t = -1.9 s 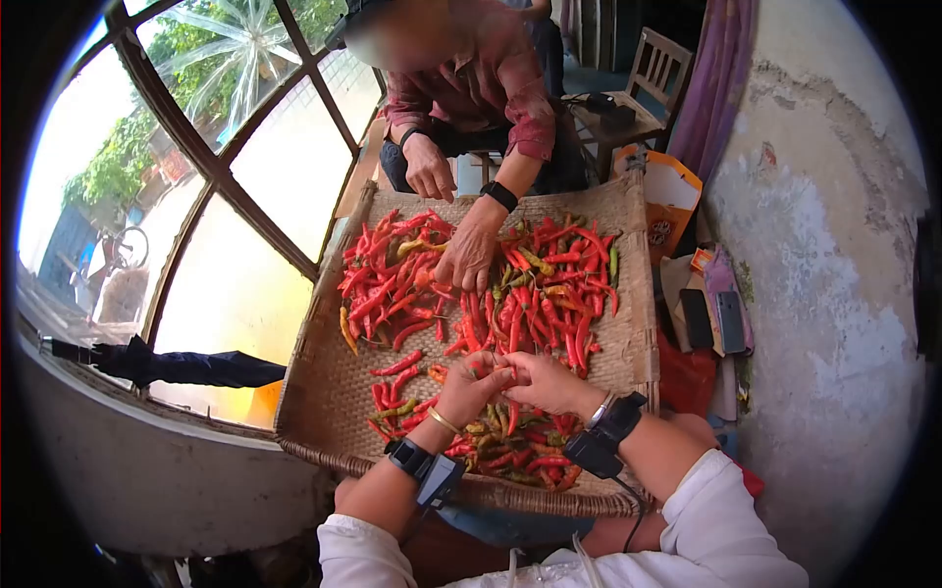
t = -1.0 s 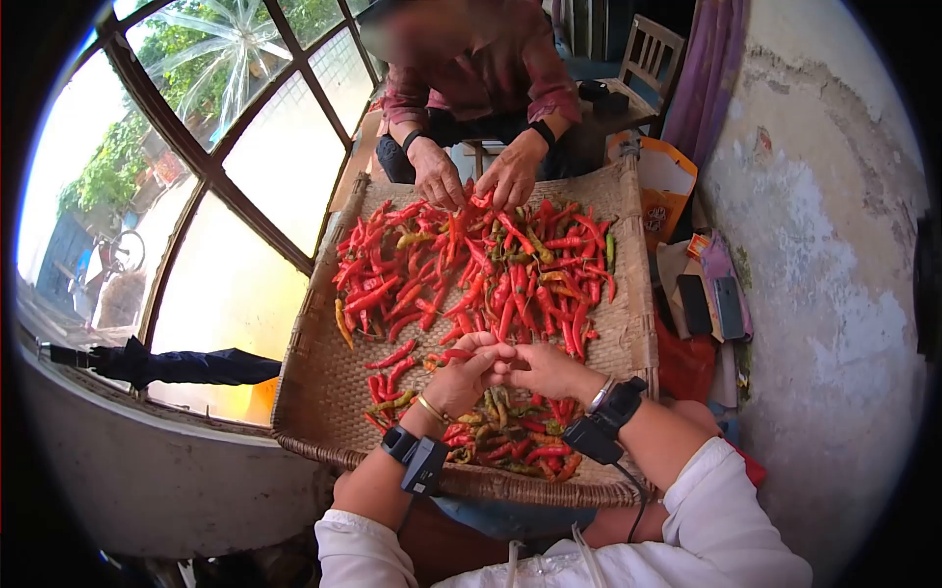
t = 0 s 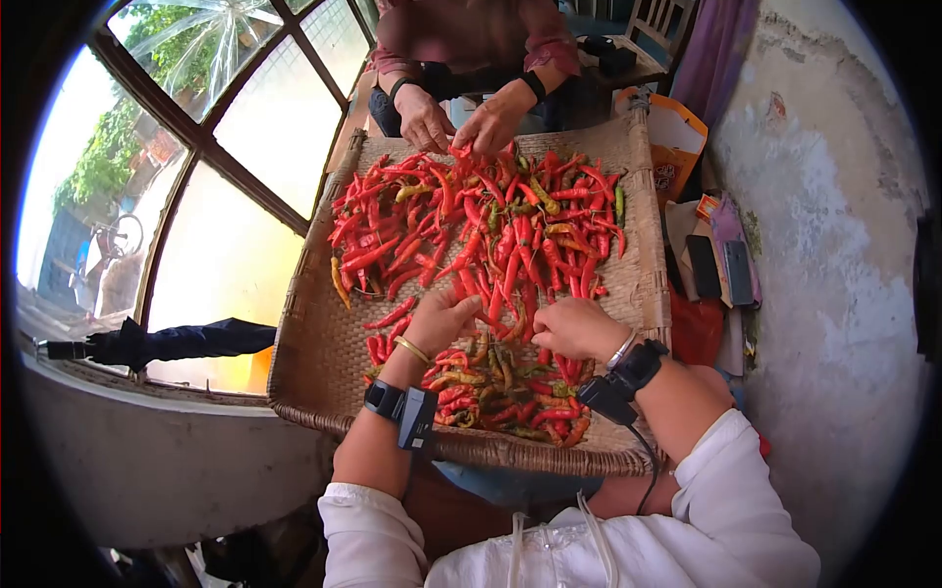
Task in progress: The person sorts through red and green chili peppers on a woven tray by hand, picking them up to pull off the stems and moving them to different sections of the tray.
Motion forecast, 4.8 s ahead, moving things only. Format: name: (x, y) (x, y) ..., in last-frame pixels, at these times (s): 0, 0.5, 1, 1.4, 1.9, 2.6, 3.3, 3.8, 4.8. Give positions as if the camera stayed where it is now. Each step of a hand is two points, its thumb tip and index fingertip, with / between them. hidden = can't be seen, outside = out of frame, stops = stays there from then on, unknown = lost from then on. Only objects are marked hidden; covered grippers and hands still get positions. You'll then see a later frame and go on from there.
orange-red chili pepper: hidden (543, 327) (518, 312) (532, 281) (524, 287) (436, 237) hidden hidden hidden
bunch of red and green chili peppers: (567, 210) (567, 210) (567, 210) (567, 210) (567, 210) (567, 210) (567, 210) (566, 202) (532, 264)
left hand: (478, 294)/(479, 307) (501, 329)/(496, 301) (506, 331)/(503, 320) (501, 325)/(509, 322) (496, 301)/(498, 280) (439, 254)/(450, 247) (482, 308)/(475, 285) (490, 257)/(458, 232) (495, 285)/(489, 266)
right hand: (538, 340)/(547, 334) (557, 337)/(560, 326) (530, 323)/(530, 318) (530, 295)/(531, 297) (521, 306)/(520, 306) (536, 271)/(532, 275) (576, 221)/(595, 189) (577, 176)/(595, 153) (549, 289)/(548, 291)

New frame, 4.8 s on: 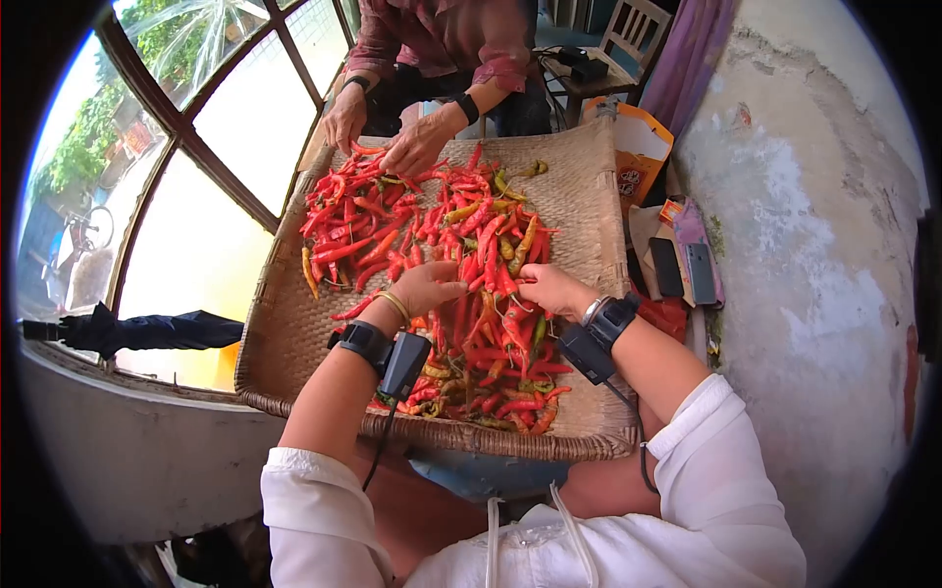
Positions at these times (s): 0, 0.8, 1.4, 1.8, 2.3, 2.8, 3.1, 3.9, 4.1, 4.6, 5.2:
bunch of red and green chili peppers: (497, 262) (493, 290) (495, 247) stops
slender red chili pepper: hidden hidden hidden hidden hidden hidden hidden (467, 277) (472, 277) (408, 229) hidden
left hand: (462, 279)/(456, 263) (464, 322)/(463, 291) (466, 306)/(468, 298) (470, 301)/(471, 291) (464, 289)/(461, 286) (441, 271)/(452, 286) (466, 279)/(478, 290) (470, 292)/(465, 279) (476, 298)/(474, 292) (406, 241)/(407, 231) (450, 317)/(436, 315)
right hand: (514, 285)/(513, 288) (524, 342)/(525, 305) (514, 325)/(513, 325) (502, 336)/(505, 323) (493, 318)/(495, 307) (476, 301)/(475, 298) (479, 313)/(487, 323) (475, 306)/(476, 280) (477, 294)/(481, 277) (513, 249)/(508, 252) (481, 287)/(476, 293)

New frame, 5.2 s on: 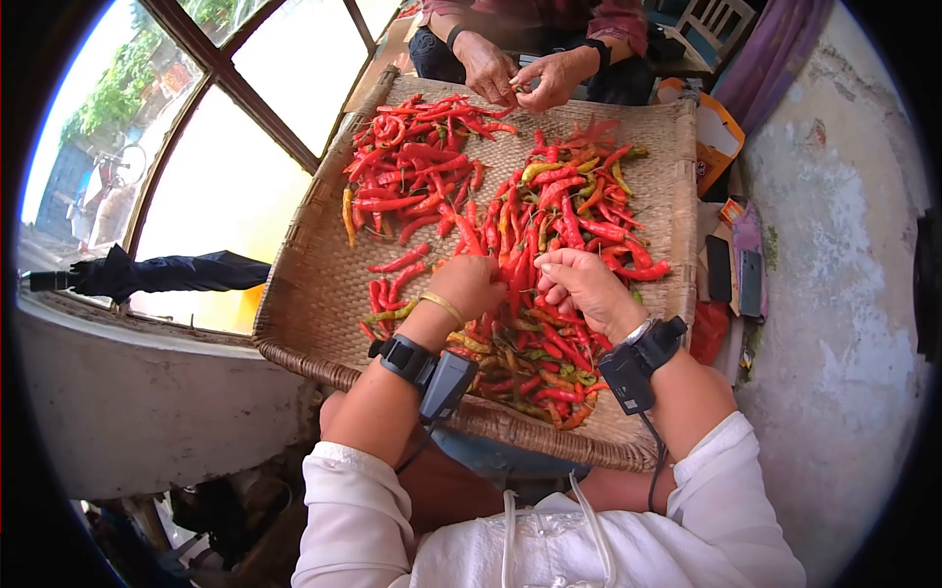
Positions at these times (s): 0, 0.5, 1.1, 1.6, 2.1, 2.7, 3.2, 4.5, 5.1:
red chili pepper: hidden (533, 280) (526, 274) (488, 233) (450, 172) hidden hidden hidden hidden
long red chili pepper: hidden hidden hidden hidden hidden hidden hidden (555, 296) (526, 258)
left hand: (503, 290)/(487, 285) (527, 303)/(518, 309) (519, 284)/(502, 286) (470, 244)/(461, 263) (457, 199)/(435, 161) (483, 306)/(487, 304) (501, 299)/(500, 291) (505, 216)/(509, 203) (529, 242)/(531, 254)
right hand: (545, 264)/(538, 269) (568, 238)/(560, 244) (543, 269)/(539, 262) (548, 261)/(538, 266) (543, 268)/(535, 264) (535, 302)/(535, 293) (551, 330)/(547, 313) (550, 258)/(548, 266) (555, 255)/(546, 254)

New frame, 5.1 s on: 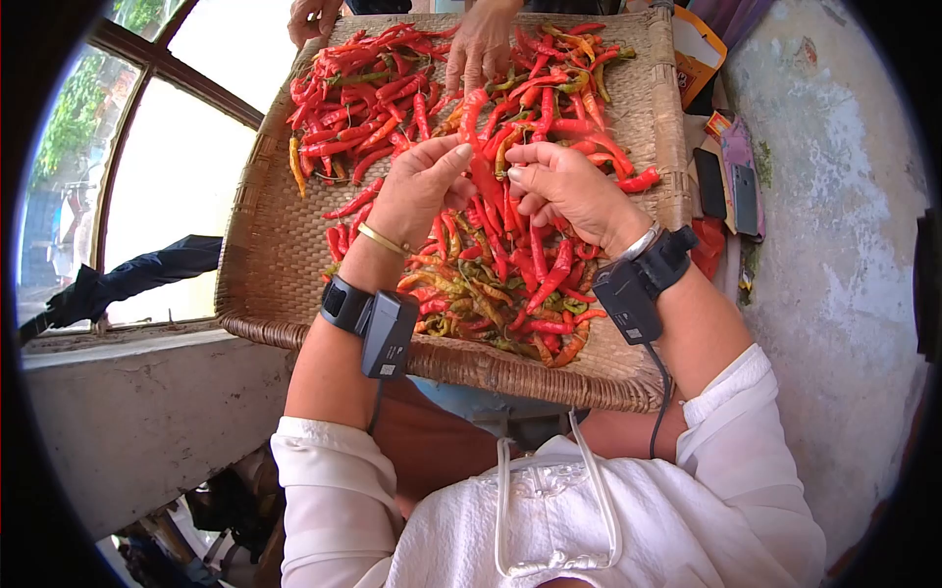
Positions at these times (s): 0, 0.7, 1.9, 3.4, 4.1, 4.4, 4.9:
yellow-green chili pepper: hidden hidden hidden (526, 197) (530, 180) (510, 170) hidden
left hand: (483, 154)/(489, 169) (489, 304)/(500, 295) (460, 284)/(457, 279) (510, 214)/(510, 215) (524, 213)/(520, 194) (493, 196)/(493, 204) (528, 280)/(539, 243)
right hand: (516, 166)/(507, 168) (508, 236)/(510, 242) (507, 240)/(505, 235) (518, 189)/(514, 193) (523, 193)/(515, 186) (544, 160)/(530, 156) (570, 201)/(565, 180)

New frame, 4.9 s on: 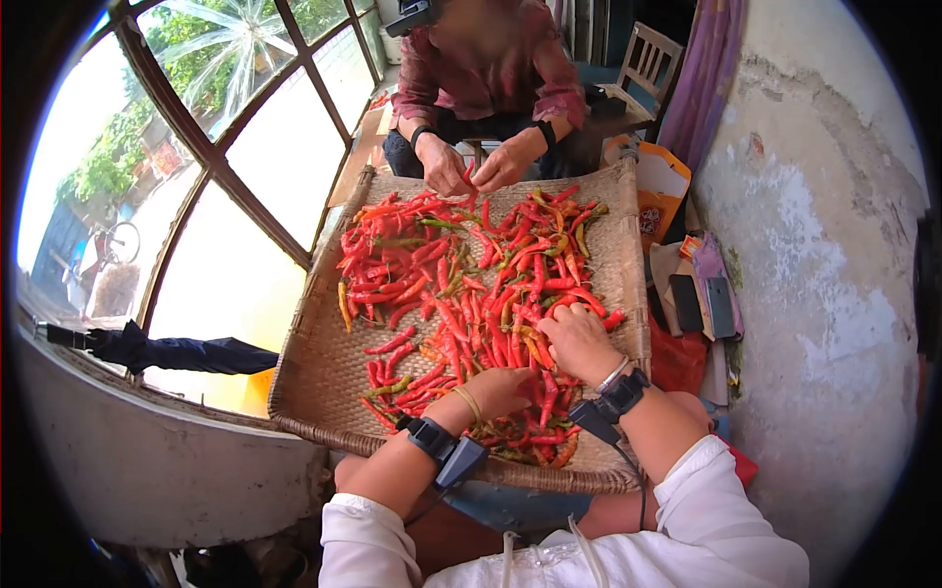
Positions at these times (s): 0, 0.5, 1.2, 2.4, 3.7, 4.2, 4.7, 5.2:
left hand: (526, 403)/(534, 375) (520, 418)/(532, 403) (489, 340)/(489, 344) (532, 400)/(531, 406) (502, 357)/(497, 368) (524, 371)/(522, 347) (526, 402)/(527, 378) (522, 378)/(516, 372)
right hand: (555, 342)/(550, 327) (567, 385)/(556, 377) (551, 361)/(544, 359) (563, 374)/(565, 361) (527, 343)/(527, 338) (549, 361)/(540, 353) (550, 365)/(544, 362) (537, 362)/(537, 352)

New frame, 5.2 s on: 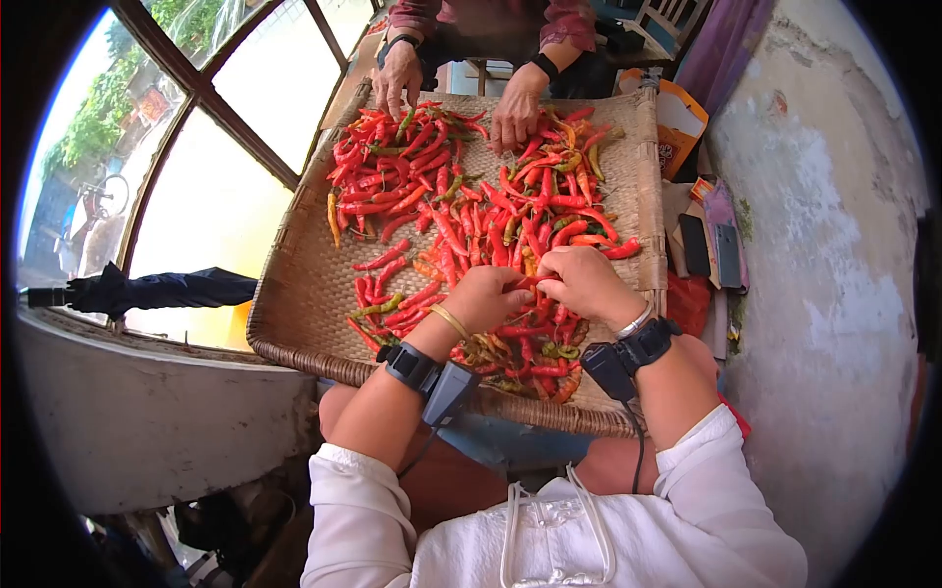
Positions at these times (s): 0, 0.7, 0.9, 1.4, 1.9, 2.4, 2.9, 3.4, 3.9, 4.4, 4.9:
red chili pepper: (528, 282) (465, 161) (445, 159) hidden hidden hidden hidden hidden hidden hidden hidden
left hand: (529, 299)/(521, 292) (461, 197)/(444, 177) (507, 255)/(505, 243) (526, 295)/(523, 287) (461, 205)/(450, 187) (524, 323)/(529, 307) (513, 267)/(510, 248) (531, 286)/(533, 287) (441, 250)/(432, 232) (391, 270)/(386, 260) (409, 254)/(396, 248)
right hand: (546, 282)/(547, 271) (562, 252)/(560, 249) (550, 314)/(532, 305) (535, 296)/(536, 286) (527, 325)/(531, 311) (542, 323)/(545, 324) (537, 306)/(541, 299) (528, 265)/(538, 267) (555, 309)/(559, 298) (560, 336)/(561, 323) (561, 339)/(560, 322)

